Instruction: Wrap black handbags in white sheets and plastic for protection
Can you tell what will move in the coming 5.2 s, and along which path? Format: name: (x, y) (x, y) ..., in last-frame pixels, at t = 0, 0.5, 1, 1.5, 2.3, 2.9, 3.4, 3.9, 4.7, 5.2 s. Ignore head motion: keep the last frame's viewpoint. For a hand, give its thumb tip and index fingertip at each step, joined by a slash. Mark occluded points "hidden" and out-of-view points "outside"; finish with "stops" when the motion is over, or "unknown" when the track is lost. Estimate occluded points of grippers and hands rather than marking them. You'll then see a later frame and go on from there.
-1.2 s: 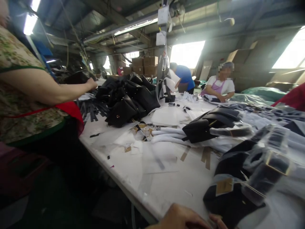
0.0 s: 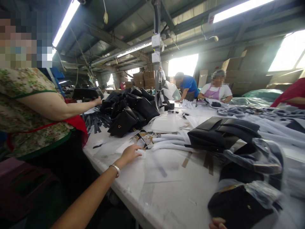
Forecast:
small clear plastic strap sleeve: (142, 154) (139, 151) (179, 209) (210, 217) outside outside outside outside outside outside
left hand: (141, 152)/(141, 148) (138, 145)/(137, 145) (182, 205)/(173, 198) (215, 221)/(217, 220) outside outside (189, 225)/outside outside outside unknown

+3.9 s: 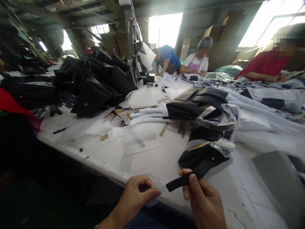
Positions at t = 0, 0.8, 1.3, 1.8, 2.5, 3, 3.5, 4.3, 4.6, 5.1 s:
black handbag in white wrapping with coiled strap: (205, 151) (206, 151) (206, 153) (207, 155) (213, 147) (213, 147) (210, 149) (211, 149) (209, 149) (205, 149)
small clear plastic strap sleeve: (153, 197) (161, 197) (175, 190) (188, 184) (194, 176) (194, 176) (192, 178) (191, 176) (191, 175) (198, 168)
left hand: (162, 190)/(153, 193) (171, 192)/(164, 194) unknown

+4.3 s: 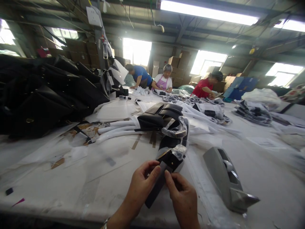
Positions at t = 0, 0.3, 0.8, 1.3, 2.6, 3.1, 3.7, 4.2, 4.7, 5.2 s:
black handbag in white wrapping with coiled strap: (171, 155) (170, 155) (167, 156) (166, 157) hidden hidden (169, 161) (167, 158) stops
small clear plastic strap sleeve: (157, 184) (157, 184) (162, 175) (160, 176) hidden hidden (161, 178) (160, 177) (160, 183) (162, 181)
piece of clear tape: hidden hidden hidden hidden hidden (261, 204) (184, 192) (164, 172) (164, 179) (164, 177)
left hand: (162, 167)/(161, 166) (161, 173)/(161, 175) (159, 181)/(166, 175) (159, 189)/(168, 181) unknown
right hand: (165, 173)/(164, 182) (165, 171)/(166, 186) (166, 169)/(166, 186) (163, 170)/(164, 189) (248, 183)/(241, 184) (270, 203)/(259, 203) (190, 191)/(187, 199) (165, 171)/(165, 183) (168, 178)/(164, 180) (162, 175)/(159, 176)

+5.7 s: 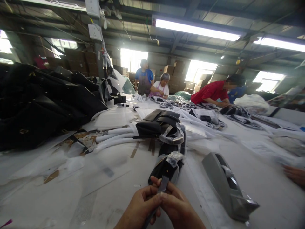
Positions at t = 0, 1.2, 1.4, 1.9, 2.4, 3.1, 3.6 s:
black handbag in white wrapping with coiled strap: (165, 167) (164, 172) (165, 175) (171, 175) (180, 177) (173, 160) (206, 190)
left hand: (165, 193)/(164, 197) (165, 147)/(168, 150) (192, 149)/(186, 152) (196, 152)/(192, 149) (207, 141)/(220, 120) (200, 95)/(193, 91) (183, 97)/(180, 98)
right hand: (162, 194)/(153, 180) (188, 148)/(185, 152) (194, 142)/(193, 148) (200, 128)/(202, 138) (210, 111)/(201, 123) (194, 133)/(192, 125) (213, 156)/(213, 164)

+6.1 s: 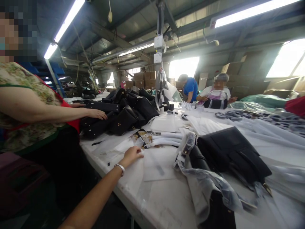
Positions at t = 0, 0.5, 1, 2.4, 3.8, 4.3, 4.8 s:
small clear plastic strap sleeve: (142, 155) (137, 152) outside outside outside outside outside
left hand: (143, 152)/(141, 150) (137, 147)/(136, 147) outside outside outside outside outside/(226, 225)

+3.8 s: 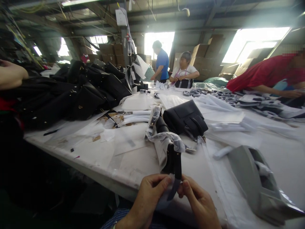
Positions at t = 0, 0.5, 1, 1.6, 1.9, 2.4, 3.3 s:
black handbag in white wrapping with coiled strap: (165, 143) (165, 140) (164, 138) (161, 138) (160, 139) stops
small clear plastic strap sleeve: (173, 189) (174, 182) (174, 178) (171, 182) (167, 184) (165, 184) (162, 180)
left hand: (172, 177)/(177, 179) (175, 179)/(173, 170) (175, 167)/(173, 165) (168, 161)/(168, 162) (167, 167)/(167, 168) (163, 172)/(168, 169) (164, 159)/(165, 163)
right hand: (182, 182)/(176, 185) (173, 172)/(171, 171) (178, 162)/(175, 164) (171, 161)/(171, 168) (169, 162)/(170, 168) (167, 161)/(171, 174) (165, 163)/(166, 171)

